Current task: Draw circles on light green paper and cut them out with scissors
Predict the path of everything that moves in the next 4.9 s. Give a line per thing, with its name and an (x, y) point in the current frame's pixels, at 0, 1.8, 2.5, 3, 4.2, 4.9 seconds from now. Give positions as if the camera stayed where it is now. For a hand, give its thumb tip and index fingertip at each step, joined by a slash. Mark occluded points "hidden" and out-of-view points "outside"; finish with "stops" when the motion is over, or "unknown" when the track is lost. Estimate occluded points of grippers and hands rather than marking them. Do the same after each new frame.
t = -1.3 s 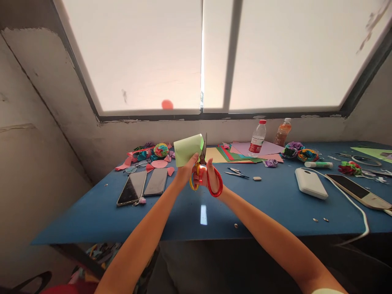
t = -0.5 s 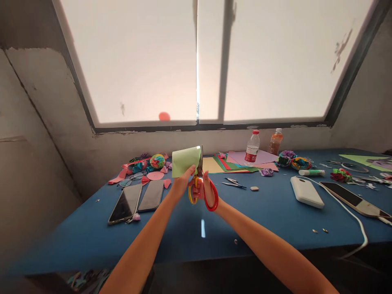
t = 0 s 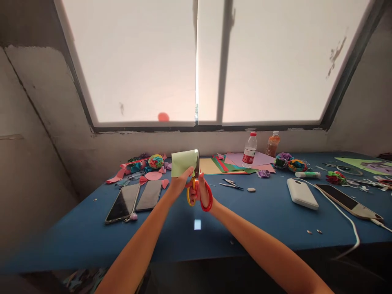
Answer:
left hand: (193, 167)/(189, 174) (190, 164)/(190, 167) (194, 164)/(193, 170) (193, 164)/(193, 165) (194, 165)/(190, 173) (193, 165)/(191, 172)

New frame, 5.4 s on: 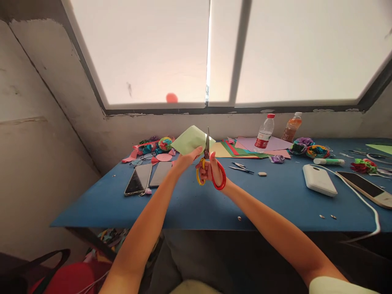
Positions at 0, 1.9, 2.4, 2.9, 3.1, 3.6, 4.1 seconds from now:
light green paper sheet: (191, 140) (182, 140) (187, 139) stops
right hand: (216, 150)/(198, 168) (210, 157)/(194, 173) (213, 152)/(193, 171) (216, 149)/(192, 169) stops

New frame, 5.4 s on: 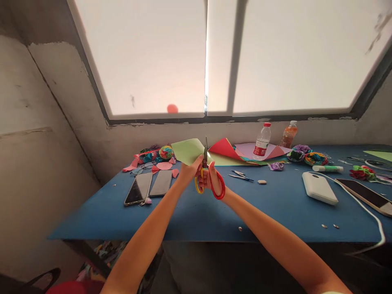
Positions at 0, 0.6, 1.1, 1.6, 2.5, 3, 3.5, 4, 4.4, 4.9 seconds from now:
scissors with red and yellow handles: (205, 167) (205, 166) (205, 166) (203, 169) (199, 172) (197, 172) (198, 172) (205, 166) stops
light green paper sheet: (189, 150) (189, 150) (187, 149) (187, 153) (191, 150) (189, 147) (184, 143) (191, 148) stops
left hand: (204, 155)/(198, 167) (203, 155)/(195, 167) (200, 155)/(190, 166) (197, 155)/(197, 157) (195, 154)/(196, 155) (194, 152)/(196, 154) (189, 149)/(188, 151) (203, 156)/(199, 163) (203, 156)/(196, 165) (204, 156)/(197, 165)
right hand: (215, 160)/(198, 176) (214, 159)/(199, 178) (210, 159)/(201, 178) (203, 163)/(201, 182) (201, 164)/(192, 184) (202, 166)/(190, 183) (203, 164)/(190, 185) (211, 157)/(195, 179) stops

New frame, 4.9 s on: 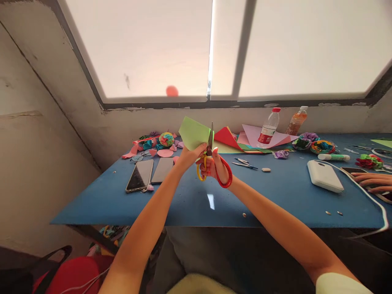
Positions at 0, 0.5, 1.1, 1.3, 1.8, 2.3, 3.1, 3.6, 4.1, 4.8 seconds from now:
left hand: (209, 143)/(201, 152) (209, 144)/(201, 153) (203, 141)/(199, 153) (200, 139)/(198, 151) (199, 143)/(194, 151) (202, 140)/(197, 148) (205, 140)/(200, 151) stops

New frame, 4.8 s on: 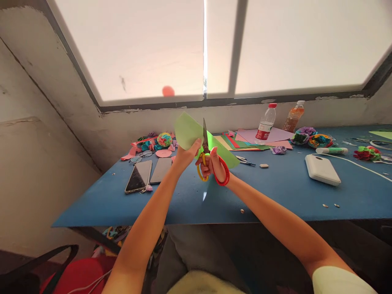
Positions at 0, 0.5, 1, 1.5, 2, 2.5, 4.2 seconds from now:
light green paper sheet: (190, 132) (190, 132) (185, 130) (183, 124) (183, 126) (184, 128) (190, 130)
left hand: (201, 140)/(195, 148) (200, 140)/(195, 146) (199, 138)/(193, 149) (192, 137)/(188, 149) (195, 136)/(190, 146) (194, 134)/(192, 134) (203, 137)/(197, 141)
right hand: (216, 145)/(199, 165) (213, 147)/(199, 166) (213, 148)/(201, 166) (203, 155)/(192, 164) (208, 151)/(194, 168) (205, 154)/(189, 169) (220, 147)/(194, 167)

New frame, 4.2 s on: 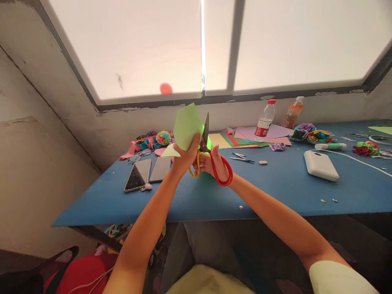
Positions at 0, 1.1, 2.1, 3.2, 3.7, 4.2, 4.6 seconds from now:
left hand: (201, 134)/(196, 139) (201, 133)/(198, 144) (200, 136)/(196, 143) (201, 135)/(194, 149) (202, 134)/(194, 147) stops
right hand: (219, 144)/(192, 165) (219, 141)/(199, 167) (219, 142)/(199, 164) (217, 145)/(196, 162) (217, 142)/(195, 162) (216, 144)/(200, 162) (217, 144)/(200, 163)

